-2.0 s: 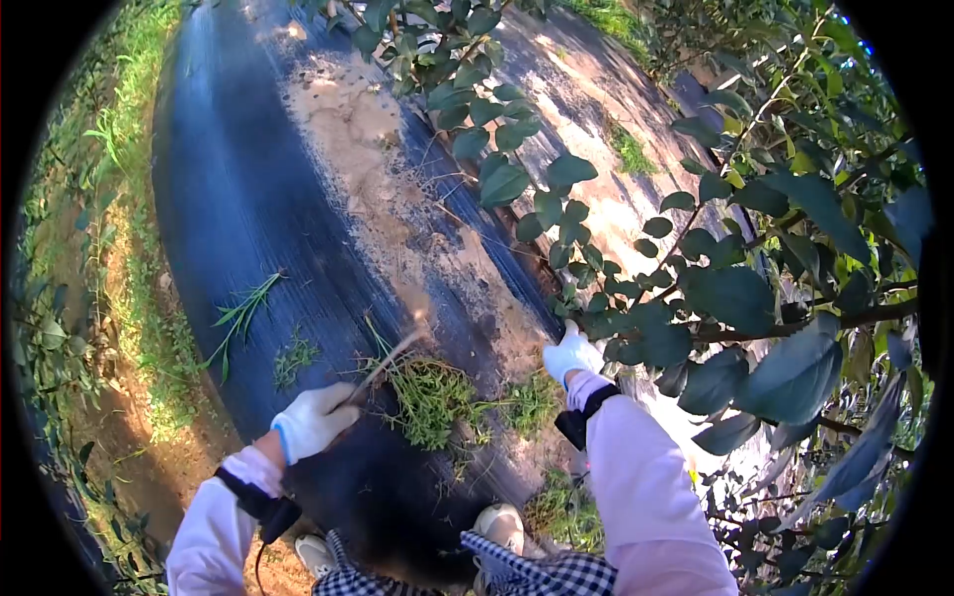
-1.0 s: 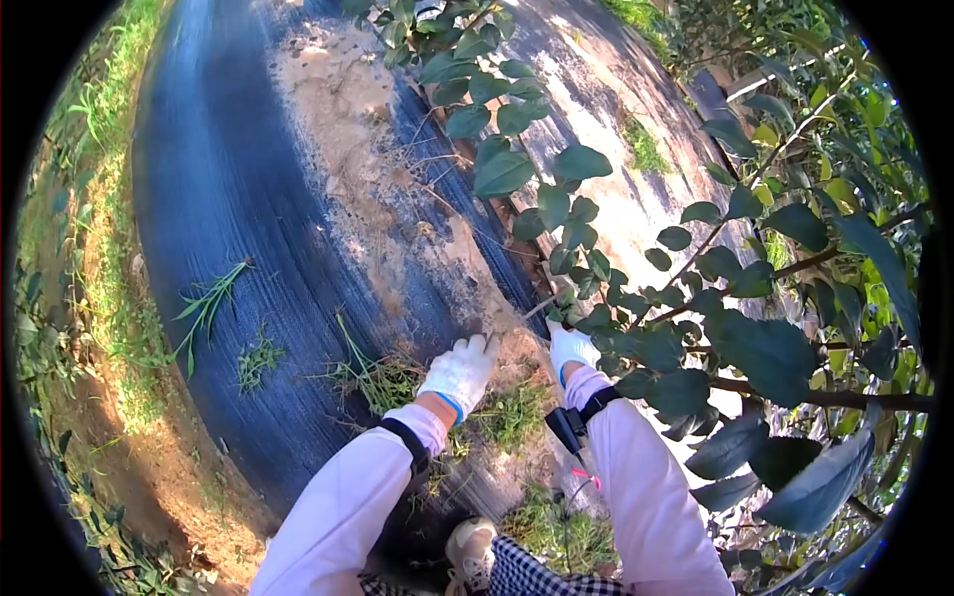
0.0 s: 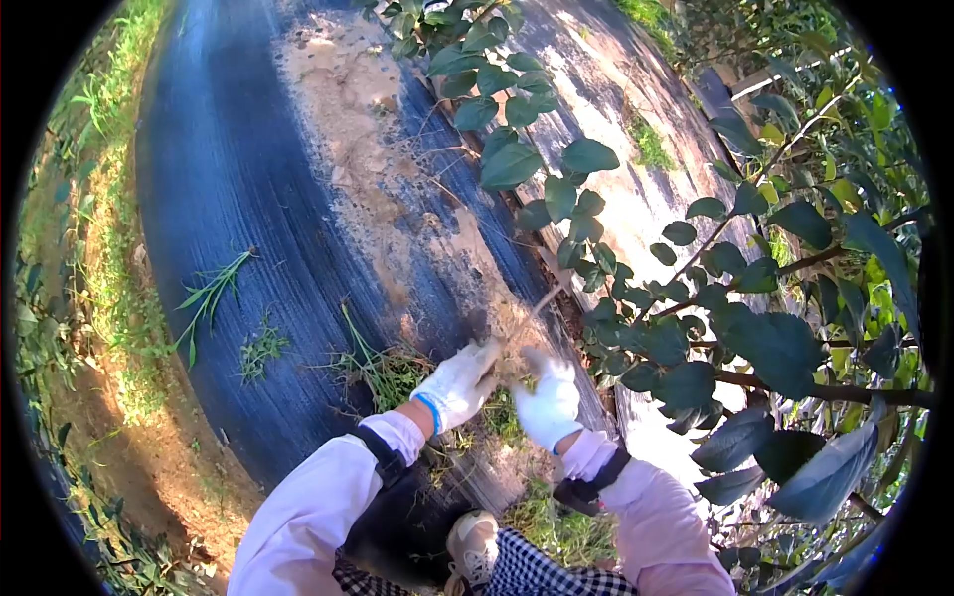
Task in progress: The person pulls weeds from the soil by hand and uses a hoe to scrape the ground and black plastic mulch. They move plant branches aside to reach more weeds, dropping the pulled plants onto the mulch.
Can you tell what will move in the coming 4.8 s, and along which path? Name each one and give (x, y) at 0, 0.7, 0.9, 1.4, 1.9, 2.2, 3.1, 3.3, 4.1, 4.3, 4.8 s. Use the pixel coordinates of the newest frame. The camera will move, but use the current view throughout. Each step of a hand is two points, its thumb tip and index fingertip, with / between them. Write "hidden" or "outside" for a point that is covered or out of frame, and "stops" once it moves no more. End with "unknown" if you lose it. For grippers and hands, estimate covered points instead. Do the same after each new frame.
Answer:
small metal hand hoe: (528, 317) (554, 368) (555, 367) (546, 370) (471, 327) (424, 325) (300, 379) (311, 368) (334, 417) (298, 418) (334, 427)
small wispy weed tuft: hidden hidden hidden hidden hidden hidden (203, 499) (203, 499) (166, 484) (241, 511) hidden
left hand: (490, 378)/(499, 347) (515, 413)/(533, 386) (516, 415)/(534, 387) (510, 420)/(527, 384) (446, 398)/(445, 358) (400, 410)/(396, 368) (207, 527)/(193, 518) (224, 503)/(200, 484) (179, 475)/(177, 470) (274, 535)/(257, 489) (229, 503)/(226, 497)
right hand: (528, 372)/(538, 347) (588, 341)/(581, 347) (587, 342)/(580, 348) (587, 345)/(586, 348) (613, 385)/(620, 380) (618, 381)/(622, 375) (307, 395)/(318, 419) (313, 404)/(327, 426) (333, 458)/(341, 472) (294, 464)/(301, 470) (336, 463)/(348, 480)

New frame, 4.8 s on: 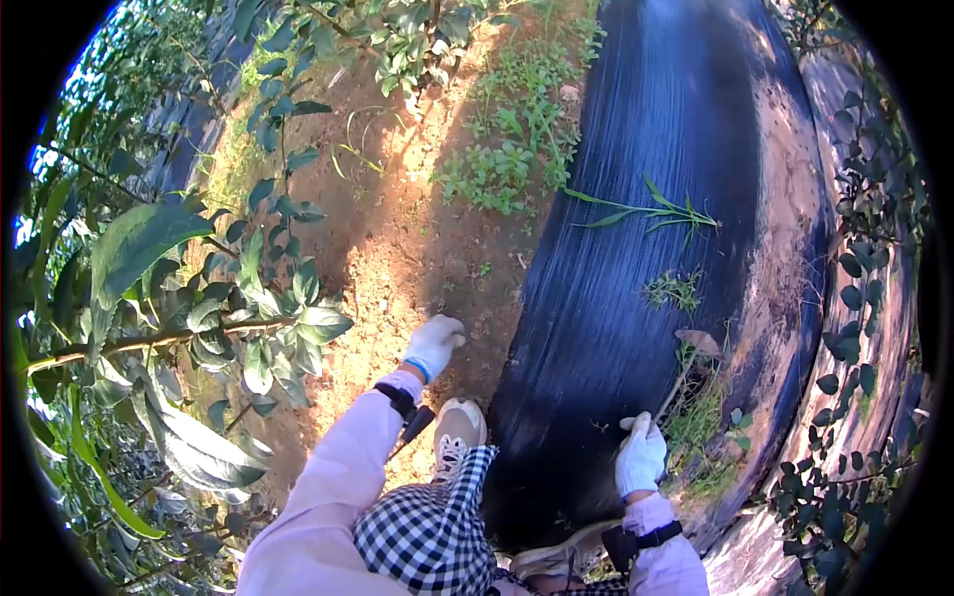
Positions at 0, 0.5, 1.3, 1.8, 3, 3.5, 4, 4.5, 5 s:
small metal hand hoe: (672, 390) (673, 388) (672, 392) (673, 391) (670, 374) (791, 367) (804, 381) (843, 332) (913, 317)
left hand: (455, 337)/(456, 329) (433, 306)/(429, 299) (466, 309)/(462, 296) (491, 319)/(484, 302) (461, 353)/(452, 337) (710, 505)/(773, 427) (653, 277)/(645, 249) (833, 324)/(800, 348) (897, 316)/(892, 298)
right hand: (646, 413)/(624, 429) (642, 412)/(623, 432) (641, 408)/(622, 428) (641, 410)/(623, 432) (628, 418)/(614, 433) (760, 427)/(744, 419) (812, 377)/(806, 360) (836, 342)/(813, 354) (900, 309)/(887, 308)

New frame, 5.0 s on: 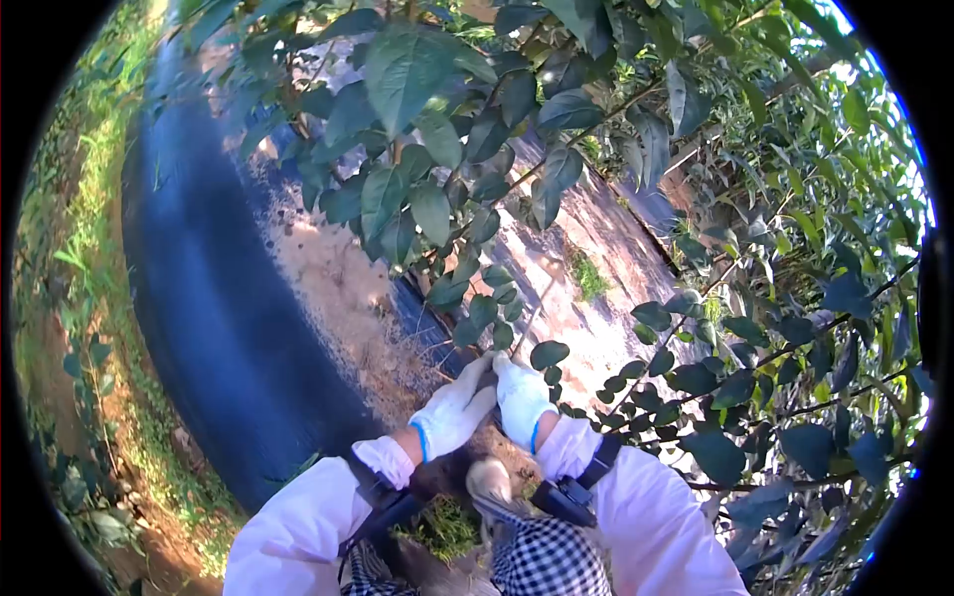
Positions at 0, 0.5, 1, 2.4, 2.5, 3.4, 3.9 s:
small metal hand hoe: (531, 319) (597, 299) (592, 295) (593, 286) (592, 290) (558, 279) (582, 278)
bright green weed clump: (587, 277) (587, 277) (584, 276) (581, 281) (581, 283) (562, 292) (562, 292)
left hand: (491, 390)/(481, 356) (317, 443)/(301, 413) (324, 437)/(306, 412) stops
right hand: (501, 350)/(488, 359) (564, 325)/(575, 321) (568, 325)/(572, 325) (583, 300)/(575, 314) (584, 302)/(575, 316) (558, 301)/(543, 317) (555, 305)/(557, 307)

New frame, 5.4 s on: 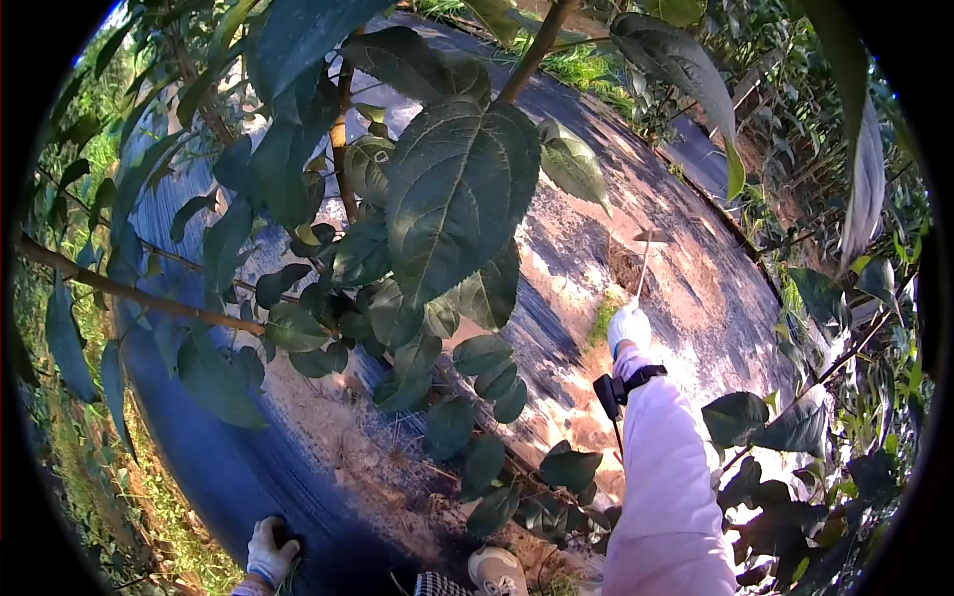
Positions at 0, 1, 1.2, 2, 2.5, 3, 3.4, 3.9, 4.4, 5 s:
small metal hand hoe: (641, 279) (644, 337) (577, 345) outside (201, 534) (241, 546) (248, 544) (252, 540) (253, 540) (239, 542)
left hand: (293, 546)/(277, 524) (291, 545)/(277, 524) (288, 546)/(275, 526) outside/(277, 576) outside outside outside outside outside outside
right hand: (630, 299)/(618, 321) (610, 363)/(606, 380) (590, 393)/(593, 411) outside (230, 571)/(243, 580) (259, 568)/(276, 578) (276, 572)/(290, 581) (282, 569)/(296, 578) (282, 570)/(295, 578) (265, 569)/(278, 574)

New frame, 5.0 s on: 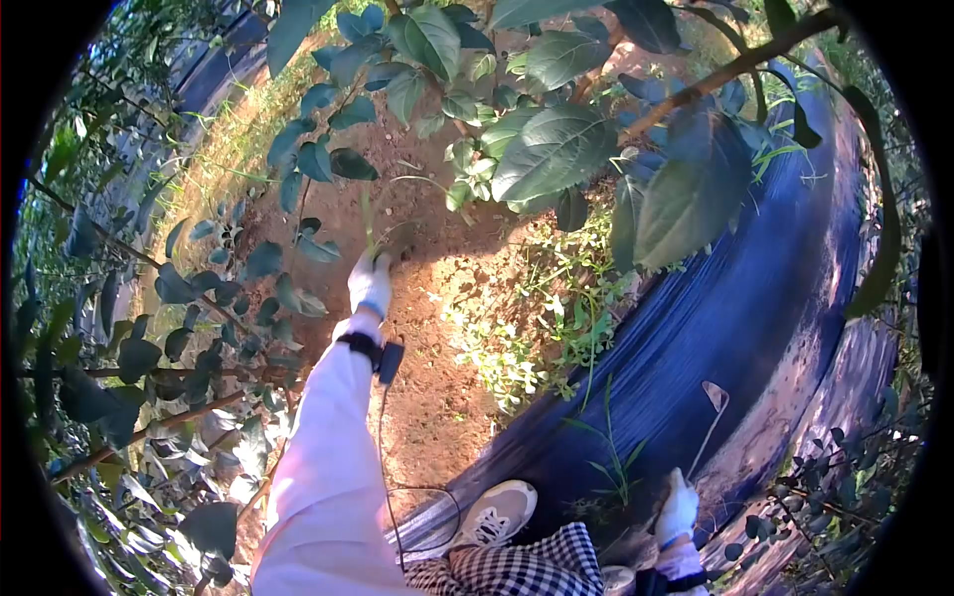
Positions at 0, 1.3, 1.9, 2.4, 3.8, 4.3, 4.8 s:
small metal hand hoe: (702, 444) (756, 550) (677, 488) (680, 502) (683, 506) (686, 505) (739, 499)
small-leaved weed bunch: (495, 358) (505, 354) (429, 294) (504, 361) (551, 395) (565, 378) (616, 490)
left hand: (392, 260)/(390, 252) (475, 345)/(482, 334) (449, 320)/(450, 309) (480, 366)/(489, 342) (539, 378)/(544, 360) (540, 377)/(550, 364) (583, 450)/(596, 424)
right hand: (676, 471)/(668, 481) outside (663, 547)/(655, 541) (664, 557)/(657, 559) (672, 563)/(661, 555) (670, 564)/(659, 560) (705, 562)/(697, 556)

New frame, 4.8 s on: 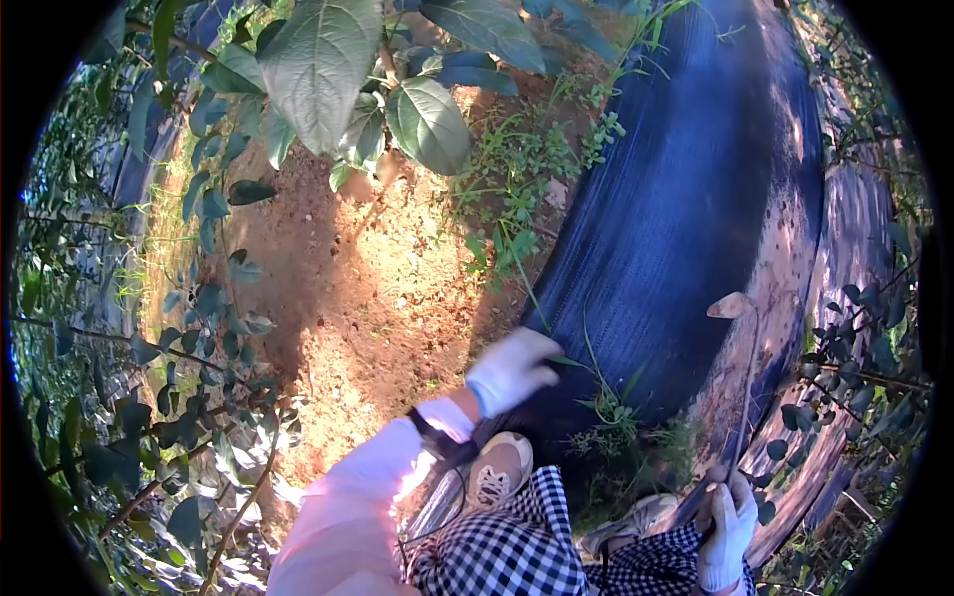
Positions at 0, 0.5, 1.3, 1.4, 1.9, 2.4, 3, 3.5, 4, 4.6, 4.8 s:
small metal hand hoe: (745, 395) (716, 397) (706, 400) (705, 402) (706, 406) (708, 409) (714, 413) (706, 414) (710, 413) stops
long-stemmed leafy grass bunch: (507, 249) (507, 249) (507, 249) (507, 249) (499, 256) (481, 218) (461, 187) (517, 208) (544, 239) (546, 200) (577, 215)
left hand: (545, 382)/(551, 350) (461, 345)/(463, 338) (458, 307)/(455, 298) (464, 296)/(462, 284) (489, 270)/(490, 264) (439, 224)/(441, 212) (454, 232)/(451, 214) (491, 233)/(489, 212) (507, 260)/(510, 235) (520, 236)/(516, 204) (535, 244)/(548, 220)
right hand: (723, 481)/(714, 474) (703, 482)/(695, 476) (698, 480)/(689, 474) (696, 481)/(688, 474) (695, 486)/(686, 475) (696, 484)/(688, 473) (697, 487)/(689, 476) (693, 490)/(688, 476) (694, 491)/(687, 479) (704, 495)/(698, 481) (700, 496)/(694, 483)

